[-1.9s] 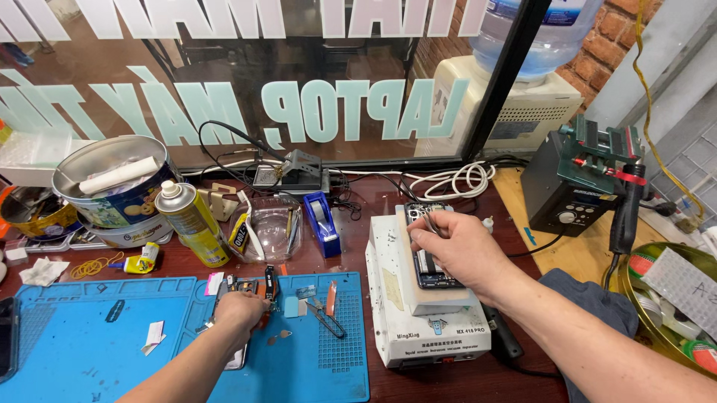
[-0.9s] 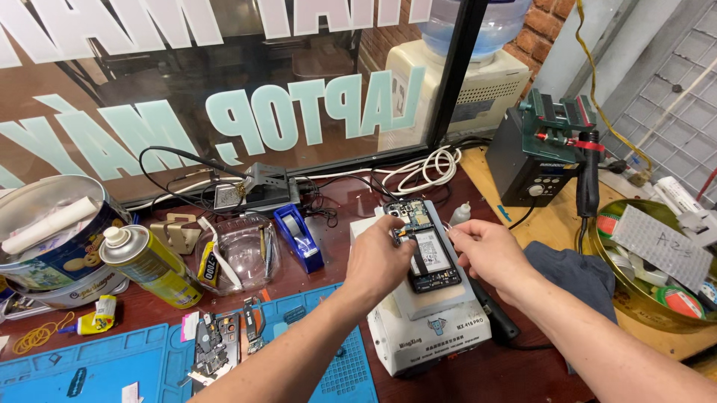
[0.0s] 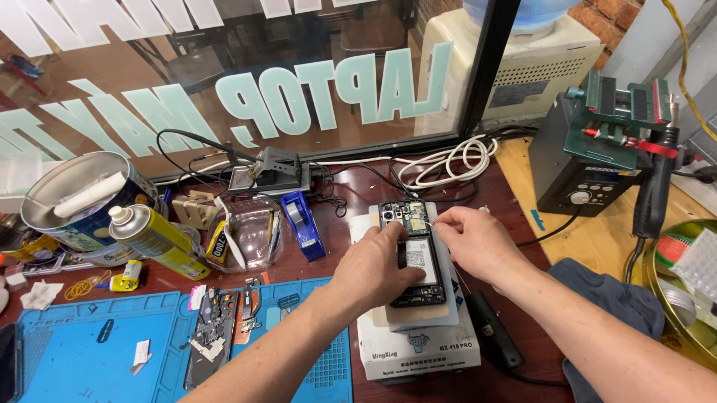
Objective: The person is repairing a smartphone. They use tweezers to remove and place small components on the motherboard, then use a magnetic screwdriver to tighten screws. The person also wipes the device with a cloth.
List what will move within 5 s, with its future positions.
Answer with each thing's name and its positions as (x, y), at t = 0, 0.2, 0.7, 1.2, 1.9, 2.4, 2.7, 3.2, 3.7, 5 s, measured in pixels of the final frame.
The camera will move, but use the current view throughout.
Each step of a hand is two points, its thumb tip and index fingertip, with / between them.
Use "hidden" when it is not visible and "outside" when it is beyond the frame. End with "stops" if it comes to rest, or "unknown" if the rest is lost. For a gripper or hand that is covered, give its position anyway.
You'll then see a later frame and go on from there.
metal tweezers: (445, 242) (436, 234) (417, 235) (415, 235) (413, 237) (413, 236) (413, 240) (413, 237) (413, 237) (445, 225)
left hand: (419, 278)/(400, 233) (417, 271)/(396, 241) (409, 266)/(381, 230) (409, 268)/(385, 240) (407, 268)/(384, 239) (407, 267)/(384, 239) (407, 268)/(384, 239) (409, 269)/(385, 238) (408, 269)/(383, 239) (406, 251)/(383, 249)
right hand: (438, 227)/(436, 226) (427, 233)/(427, 231) (420, 241)/(424, 239) (418, 240)/(421, 237) (419, 238)/(420, 235) (417, 239)/(419, 236) (415, 246)/(421, 241) (418, 241)/(420, 237) (418, 239)/(418, 235) (428, 240)/(432, 240)

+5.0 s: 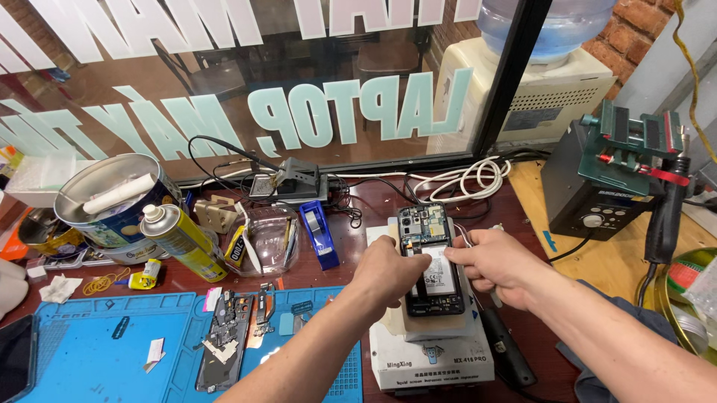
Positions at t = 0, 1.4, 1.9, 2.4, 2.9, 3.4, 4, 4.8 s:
opened smartphone: (430, 260) (432, 270) (430, 271) (434, 272) (436, 273) (435, 274) (430, 275) (429, 272)
left hand: (429, 261)/(404, 259) (418, 260)/(398, 253) (417, 266)/(397, 254) (421, 268)/(398, 254) (421, 269)/(397, 254) (422, 271)/(398, 256) (419, 268)/(399, 255) (281, 352)/(278, 346)
right hand: (448, 252)/(451, 252) (448, 261)/(453, 265) (446, 263)/(456, 266) (448, 266)/(460, 266) stops

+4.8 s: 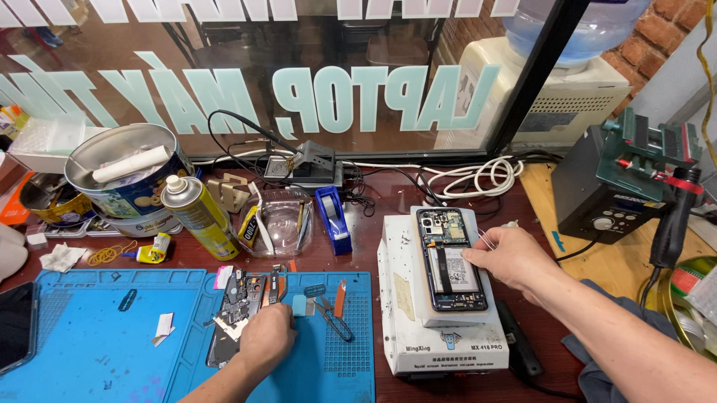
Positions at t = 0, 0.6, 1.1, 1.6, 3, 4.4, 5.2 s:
opened smartphone: (450, 259) (450, 260) (450, 260) (450, 260) (447, 253) (432, 220) (430, 219)
metal tweezers: (488, 241) (513, 250) hidden hidden hidden hidden hidden
SIM ejector pin: hidden hidden hidden (443, 195) hidden (477, 182) (460, 191)
left hand: (289, 332)/(286, 326) (288, 338)/(283, 333) (330, 284)/(326, 284) (446, 196)/(440, 200) (477, 275)/(420, 202) (430, 260)/(408, 190) (418, 265)/(401, 192)
right hand: (465, 255)/(475, 260) (496, 226)/(491, 231) (473, 255)/(473, 253) (448, 210)/(440, 201) (476, 215)/(479, 210) (479, 185)/(475, 177) (472, 189)/(467, 187)

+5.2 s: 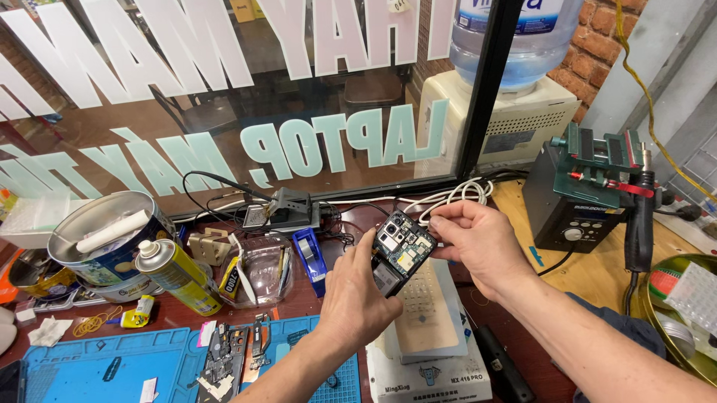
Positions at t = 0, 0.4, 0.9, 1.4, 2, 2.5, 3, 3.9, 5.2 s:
opened smartphone: (399, 253) (395, 259) (392, 258) (394, 262) (415, 289) (418, 297) stops
SIM card tray: hidden hidden hidden hidden (447, 239) (399, 250) (361, 254) (371, 256) (371, 256)
SIM ejector pin: (425, 223) (419, 227) (423, 239) hidden hidden hidden hidden hidden hidden
left hand: (391, 301)/(368, 230) (385, 313)/(363, 238) (373, 303)/(364, 235) (378, 305)/(367, 241) (442, 301)/(389, 237) (385, 254)/(384, 252) (355, 256)/(353, 260) (379, 266)/(378, 271) (373, 321)/(370, 319)
right hand: (435, 219)/(431, 217) (428, 227)/(426, 225) (432, 241)/(426, 246) (442, 243)/(444, 253) (462, 239)/(466, 250) (414, 242)/(413, 252) (421, 239)/(420, 232) (481, 248)/(474, 246) (472, 274)/(471, 272)

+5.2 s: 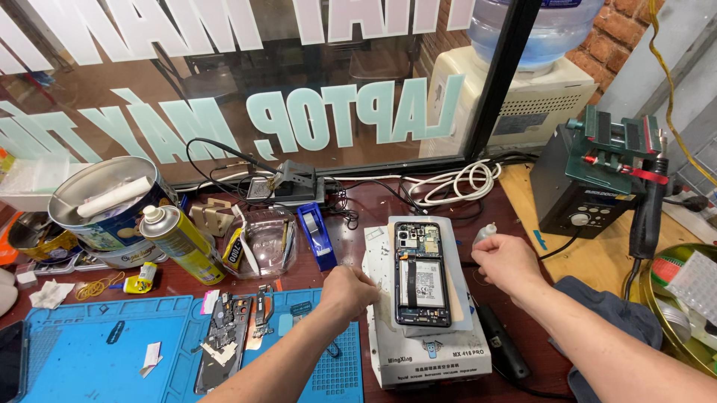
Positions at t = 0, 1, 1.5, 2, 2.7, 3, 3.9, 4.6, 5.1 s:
metal tweezers: hidden hidden hidden hidden hidden (477, 234) (427, 262) (426, 261) (434, 264)
left hand: (375, 296)/(372, 295) (371, 293)/(369, 296) (255, 300)/(254, 304) (287, 281)/(285, 284) (368, 262)/(367, 268) (396, 261)/(382, 257) (421, 273)/(379, 236) stops
right hand: (475, 255)/(474, 253) (410, 243)/(412, 243) (408, 261)/(413, 259) (457, 245)/(457, 249) (454, 272)/(463, 274) (478, 248)/(475, 248) (443, 266)/(443, 268) (443, 265)/(445, 269) (440, 273)/(443, 272)

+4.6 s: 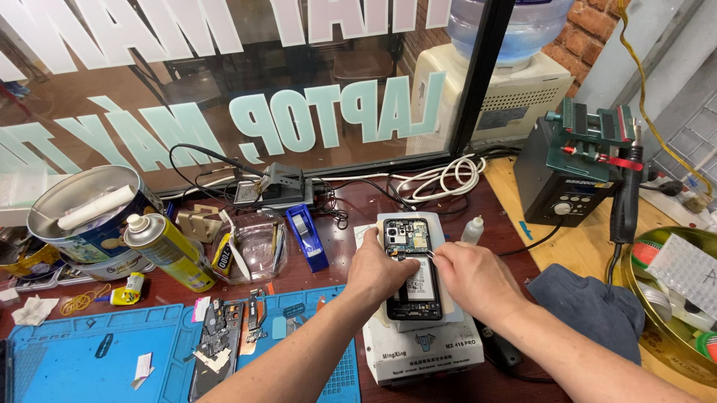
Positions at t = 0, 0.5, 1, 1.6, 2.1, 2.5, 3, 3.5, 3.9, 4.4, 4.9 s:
metal tweezers: (420, 254) (428, 257) (414, 253) (414, 253) (412, 255) (413, 255) (414, 251) (438, 243) (433, 237) (434, 238) (426, 221)
left hand: (417, 266)/(375, 232) (415, 265)/(375, 230) (418, 267)/(387, 252) (416, 267)/(394, 249) (416, 268)/(399, 247) (415, 268)/(392, 251) (415, 266)/(396, 253) (413, 268)/(393, 253) (414, 270)/(391, 254) (416, 266)/(387, 253) (410, 260)/(385, 256)
right hand: (437, 257)/(439, 261) (434, 265)/(438, 264) (423, 256)/(423, 251) (423, 258)/(426, 259) (423, 259)/(426, 261) (423, 257)/(427, 258) (422, 260)/(428, 260) (419, 256)/(435, 246) (418, 251)/(428, 241) (423, 244)/(430, 237) (423, 224)/(422, 216)

